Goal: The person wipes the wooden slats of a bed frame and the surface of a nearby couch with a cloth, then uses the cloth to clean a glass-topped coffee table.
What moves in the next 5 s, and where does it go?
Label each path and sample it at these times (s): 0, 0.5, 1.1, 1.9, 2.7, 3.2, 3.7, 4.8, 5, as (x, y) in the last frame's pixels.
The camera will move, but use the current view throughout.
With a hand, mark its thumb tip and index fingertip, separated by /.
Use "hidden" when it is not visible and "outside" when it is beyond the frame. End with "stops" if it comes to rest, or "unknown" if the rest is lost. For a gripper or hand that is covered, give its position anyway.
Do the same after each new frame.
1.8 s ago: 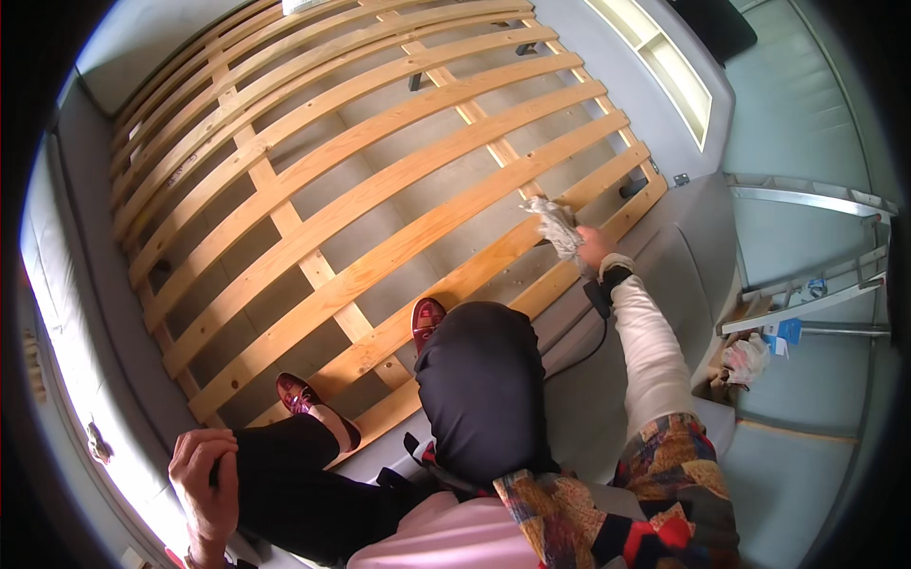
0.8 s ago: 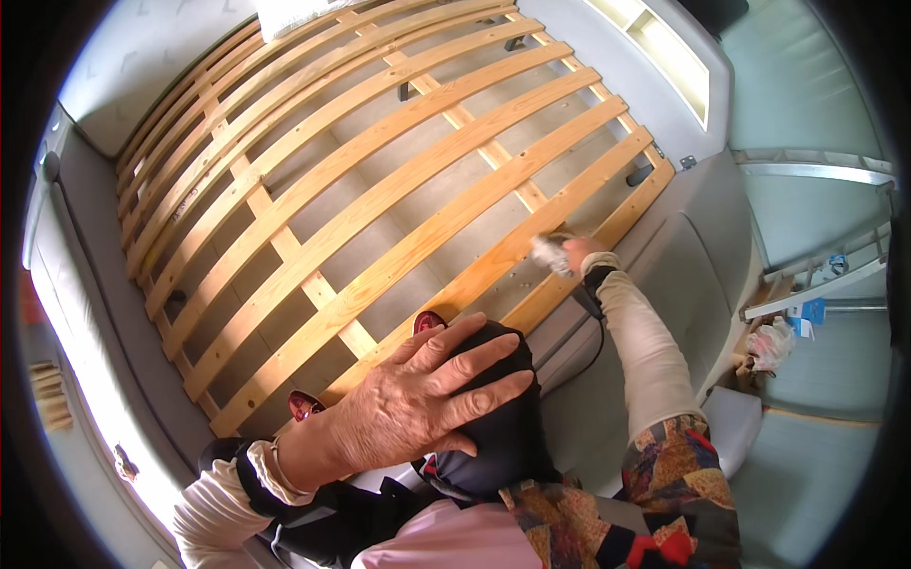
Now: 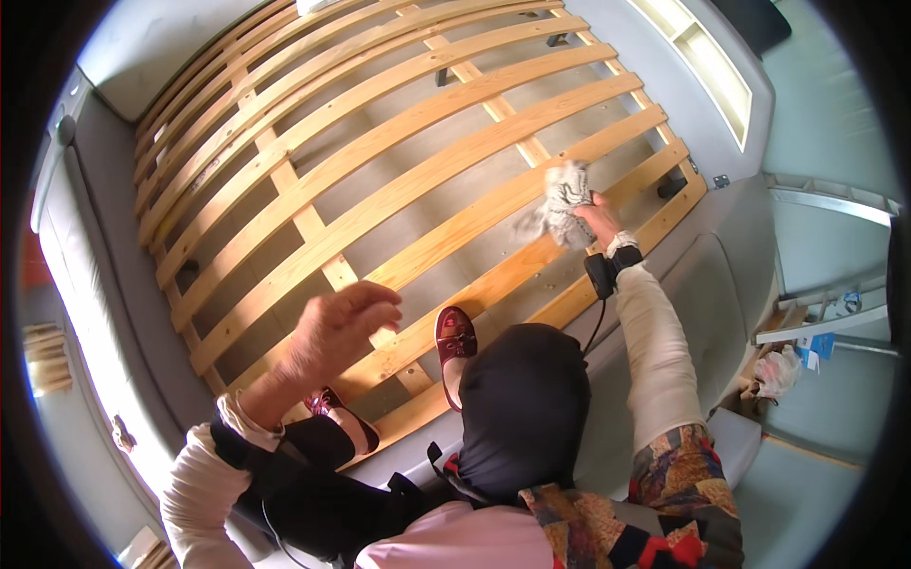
gray-white cleaning cloth: (561, 206) (467, 294) (361, 269) (245, 374) (309, 341) (243, 381) (299, 343) (253, 427) (275, 443)
left hand: (389, 304)/(396, 300) (364, 278)/(374, 283) (366, 272)/(365, 223) (246, 375)/(230, 361) (323, 359)/(307, 334) (239, 382)/(233, 379) (304, 351)/(290, 337) (254, 442)/(253, 440) (276, 457)/(275, 456)
right hand: (573, 202)/(570, 192) (482, 302)/(473, 284) (379, 255)/(355, 247) (490, 361)/(469, 336) (434, 353)/(431, 331) (461, 348)/(448, 333) (451, 351)/(439, 336) (457, 341)/(455, 325) (447, 347)/(451, 329)

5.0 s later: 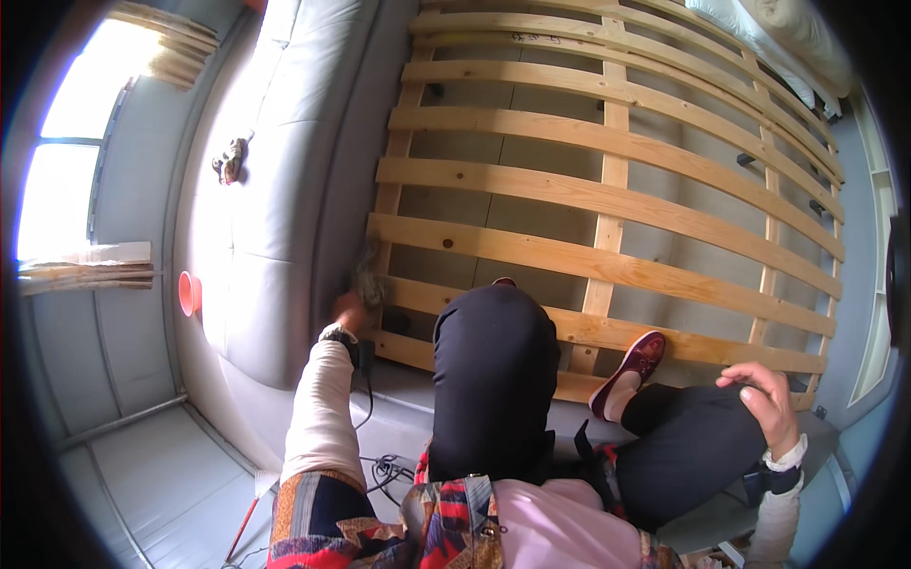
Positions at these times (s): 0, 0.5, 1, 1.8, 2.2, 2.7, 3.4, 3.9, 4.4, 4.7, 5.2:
gray-white cleaning cloth: (369, 289) (381, 303) (407, 188) (514, 242) (561, 191) (777, 276) (790, 292) (818, 362) (797, 393) (773, 369) (723, 347)
left hand: (358, 301)/(356, 298) (369, 298)/(363, 296) (407, 186)/(398, 177) (504, 239)/(504, 232) (532, 174)/(536, 159) (787, 269)/(787, 222) (794, 226)/(784, 216) (766, 236)/(757, 232) (722, 319)/(725, 305) (720, 312)/(724, 306) (718, 277)/(722, 281)
right hand: (747, 390)/(731, 375) (745, 388)/(729, 373) (742, 377)/(727, 361) (755, 397)/(740, 382) (772, 405)/(765, 385) (793, 452)/(829, 385) (804, 308)/(804, 272) (832, 373)/(838, 345) (812, 406)/(825, 385) (784, 381)/(795, 367) (728, 352)/(736, 336)

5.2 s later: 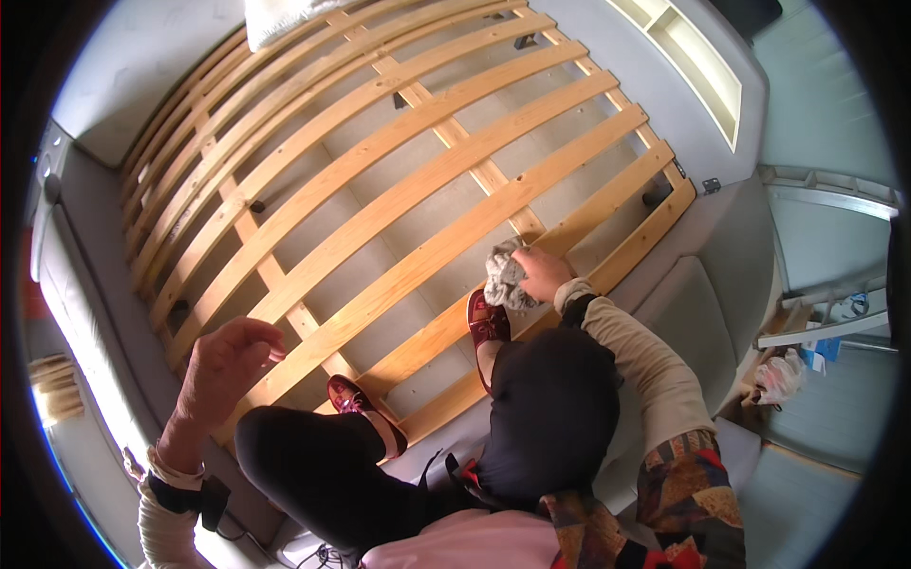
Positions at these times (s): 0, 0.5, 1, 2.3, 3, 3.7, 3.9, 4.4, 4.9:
gray-white cleaning cloth: (508, 276) (506, 280) (565, 238) (570, 263) (666, 259) (597, 273) (592, 273) (542, 267) (523, 222)
left hand: (264, 343)/(277, 336) (265, 332)/(277, 319) (249, 393)/(256, 382) (264, 399)/(270, 391) (246, 395)/(254, 391) (239, 441)/(241, 430) (261, 443)/(257, 428) (269, 459)/(264, 440) (264, 456)/(261, 441)
right hand: (518, 273)/(512, 252) (526, 281)/(514, 258) (581, 228)/(581, 210) (591, 258)/(583, 239) (686, 243)/(673, 225) (592, 284)/(590, 276) (578, 311)/(570, 297) (557, 272)/(552, 263) (508, 191)/(517, 180)

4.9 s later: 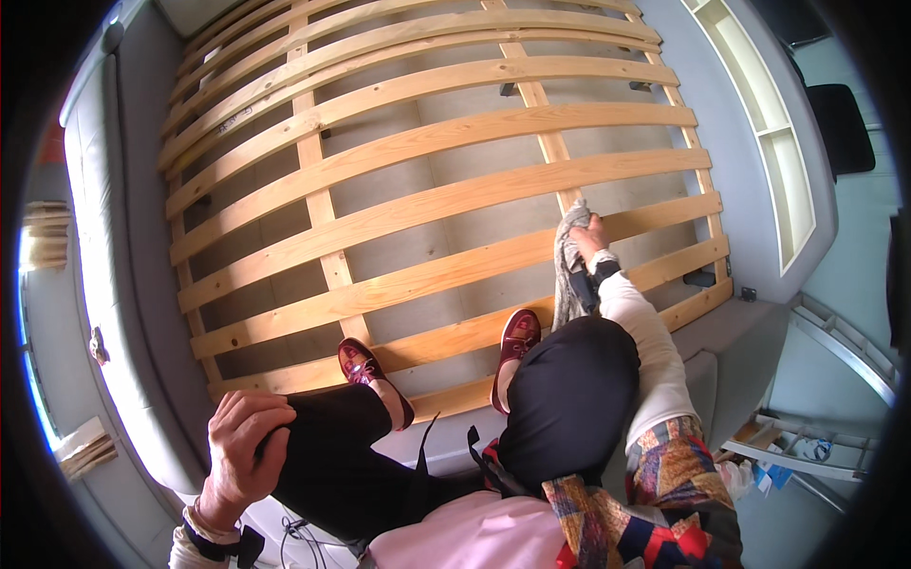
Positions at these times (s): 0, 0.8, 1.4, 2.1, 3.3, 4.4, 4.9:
gray-white cleaning cloth: (572, 256) (459, 249) (529, 244) (550, 218) (510, 240) (595, 218) (495, 264)
left hand: (281, 427)/(284, 414) (285, 423)/(288, 415) (284, 422)/(288, 412) (286, 422)/(292, 409) (291, 412)/(297, 403) (285, 408)/(289, 399) (285, 417)/(288, 409)
right hand: (570, 223)/(582, 215) (469, 228)/(464, 208) (560, 229)/(569, 216) (556, 203)/(559, 188) (513, 282)/(499, 261) (577, 240)/(587, 228) (490, 278)/(489, 256)

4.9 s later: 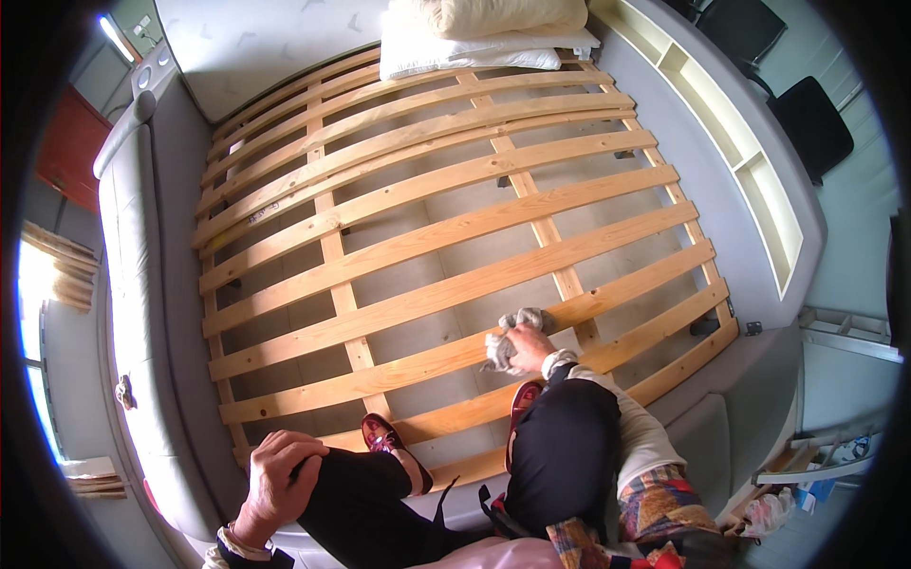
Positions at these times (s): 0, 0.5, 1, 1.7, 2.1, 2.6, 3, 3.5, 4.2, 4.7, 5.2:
gray-white cleaning cloth: (512, 340) (572, 308) (643, 285) (566, 293) (651, 287) (660, 301) (742, 304) (756, 264) (599, 299) (621, 289) (652, 311)
left hand: (317, 458)/(320, 451) (317, 451)/(323, 443) (318, 450)/(324, 441) (302, 448)/(312, 443) (304, 440)/(315, 437) (300, 450)/(307, 445) (301, 479)/(299, 464) (291, 472)/(294, 463) (329, 429)/(336, 425) (320, 432)/(326, 426) (311, 434)/(317, 428)
right hand: (508, 353)/(507, 333) (588, 301)/(598, 292) (631, 291)/(643, 282) (585, 285)/(589, 271) (679, 284)/(694, 281) (692, 302)/(703, 292) (775, 297)/(786, 281) (775, 251)/(785, 234) (604, 323)/(597, 306) (631, 299)/(632, 284) (647, 327)/(654, 317)

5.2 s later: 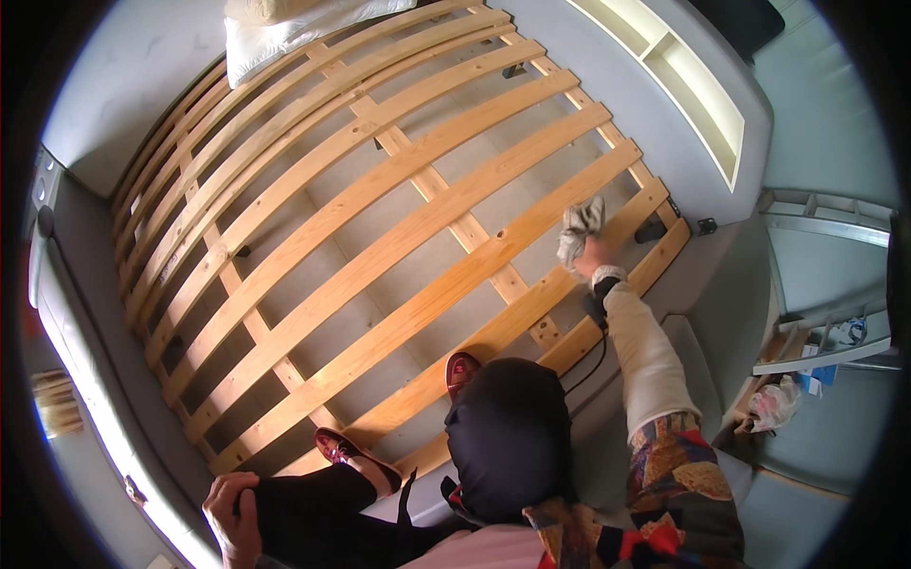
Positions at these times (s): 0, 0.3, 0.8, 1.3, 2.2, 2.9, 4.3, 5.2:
gray-white cleaning cloth: (579, 233) (532, 294) (594, 242) (552, 289) (561, 306) (461, 296) (373, 269) (458, 204)
left hand: (247, 489)/(251, 481) (248, 494)/(251, 485) (246, 494)/(250, 484) (246, 494)/(250, 484) (247, 503)/(248, 495) stops
right hand: (578, 253)/(584, 238) (533, 310)/(538, 290) (604, 255)/(610, 236) (570, 296)/(563, 282) (569, 318)/(568, 301) (460, 283)/(452, 275) (401, 263)/(380, 262) (456, 218)/(457, 186)

